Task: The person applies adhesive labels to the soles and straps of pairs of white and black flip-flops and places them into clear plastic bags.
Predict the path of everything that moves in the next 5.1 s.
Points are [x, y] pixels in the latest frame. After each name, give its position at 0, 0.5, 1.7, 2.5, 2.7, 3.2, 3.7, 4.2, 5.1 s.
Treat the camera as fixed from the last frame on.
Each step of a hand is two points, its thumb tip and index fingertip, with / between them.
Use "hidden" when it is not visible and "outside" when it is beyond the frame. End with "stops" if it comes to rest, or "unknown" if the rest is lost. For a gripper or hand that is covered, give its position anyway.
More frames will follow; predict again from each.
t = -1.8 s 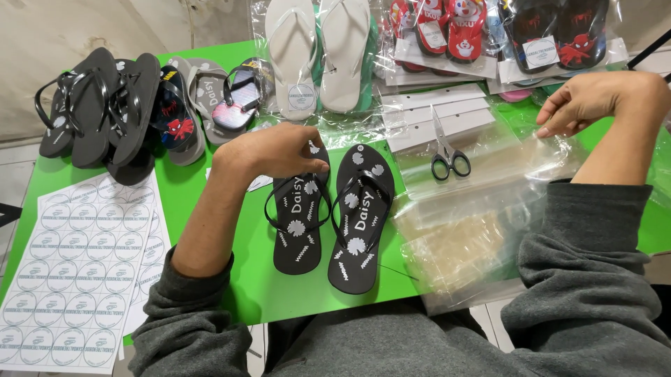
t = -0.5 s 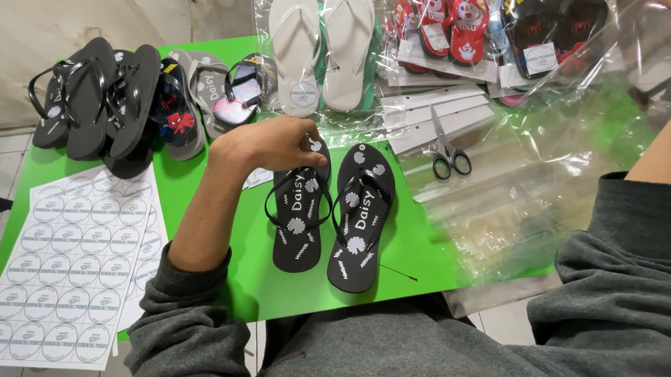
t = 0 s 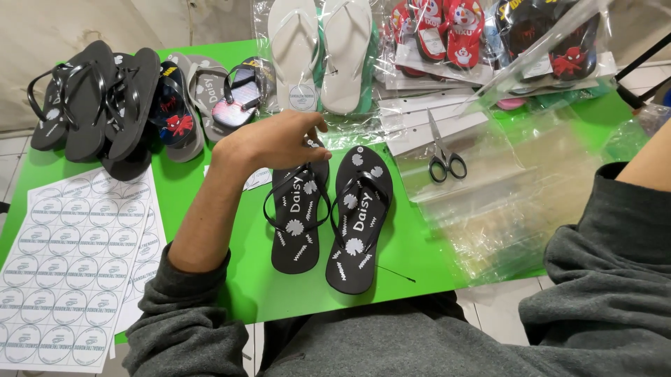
clear plastic bag: hidden [438, 132] [419, 101] [405, 100] [402, 101] [394, 105] [392, 102] [396, 98] [417, 98]
left hand: [328, 156]/[323, 133] [357, 116]/[389, 116] [337, 112]/[327, 100] [292, 58]/[350, 98] [319, 94]/[345, 103] [327, 103]/[321, 113] [316, 90]/[312, 105] [318, 86]/[318, 98] [315, 96]/[325, 105]

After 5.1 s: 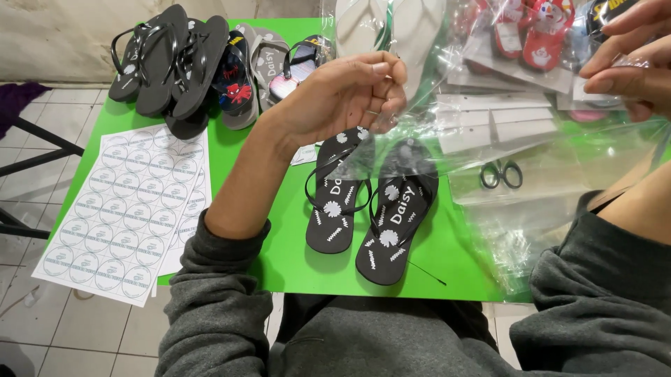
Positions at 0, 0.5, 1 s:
clear plastic bag: [493, 89] [487, 106] [476, 101]
left hand: [388, 72]/[396, 83] [414, 100]/[415, 128] [388, 49]/[389, 72]
right hand: [591, 80]/[611, 26] [574, 85]/[594, 36] [576, 88]/[593, 39]

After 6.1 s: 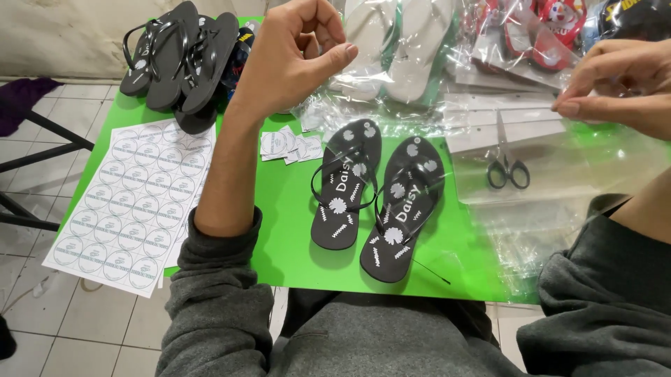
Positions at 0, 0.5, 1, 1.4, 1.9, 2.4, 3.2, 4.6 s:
clear plastic bag: [440, 63] [404, 50] [445, 62] [432, 73] [418, 73] [412, 79] [386, 95] [386, 95]
thin black plastic tag fastener: [432, 271] [432, 271] [432, 271] [432, 271] [432, 271] [432, 271] [432, 271] [438, 299]
right hand: [555, 108]/[558, 109] [523, 13]/[517, 25] [549, 21]/outside [481, 64]/[500, 41] [484, 61]/[508, 37] [486, 68]/[512, 48] [429, 257]/[435, 250] [464, 302]/[456, 293]

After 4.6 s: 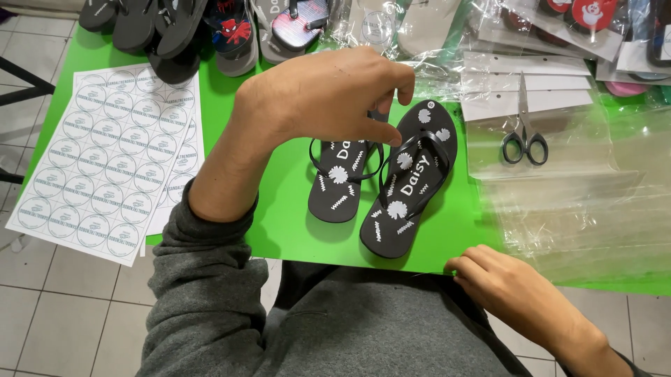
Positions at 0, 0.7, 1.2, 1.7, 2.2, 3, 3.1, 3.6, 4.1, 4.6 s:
black Daisy flip-flop: [342, 155] [342, 155] [342, 155] [347, 152] [366, 171] [359, 123] [359, 123] [360, 122] [371, 139] [378, 143]
black Daisy flip-flop: [410, 179] [410, 179] [410, 179] [410, 179] [425, 192] [432, 199] stops
thin black plastic tag fastener: [435, 274] [435, 276] [454, 222] [460, 171] [470, 174] hidden hidden hidden hidden hidden
left hand: [395, 145]/[396, 106] [380, 192]/[376, 163] [381, 194]/[377, 166] [358, 158]/[358, 159] [398, 178]/[378, 180] [336, 87]/[366, 123] [332, 83]/[369, 116] [334, 81]/[381, 110] [353, 99]/[399, 122] [362, 126]/[406, 139]
right hand: [462, 280]/[454, 271] [455, 278]/[460, 280] [492, 233]/[492, 229] [476, 188]/[476, 184] [495, 200]/[483, 177] [455, 131]/[458, 127] [456, 134]/[458, 125] [462, 132]/[463, 123] [473, 138]/[460, 126] [464, 125]/[469, 131]

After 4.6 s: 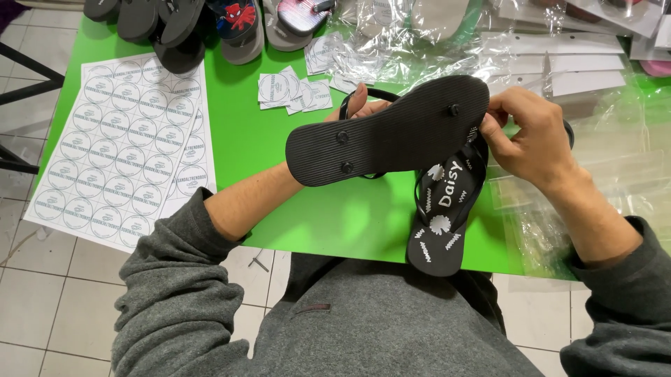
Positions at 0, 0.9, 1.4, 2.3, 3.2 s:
black Daisy flip-flop: [390, 134] [402, 167] [420, 239] [421, 219] [389, 202]
left hand: [373, 117]/[419, 130] [400, 129]/[425, 132] [423, 158]/[437, 161] [411, 166]/[439, 136] [412, 136]/[449, 183]
right hand: [481, 114]/[487, 120] [495, 120]/[485, 101] [466, 145]/[450, 122] [448, 163]/[459, 122] [444, 144]/[446, 139]

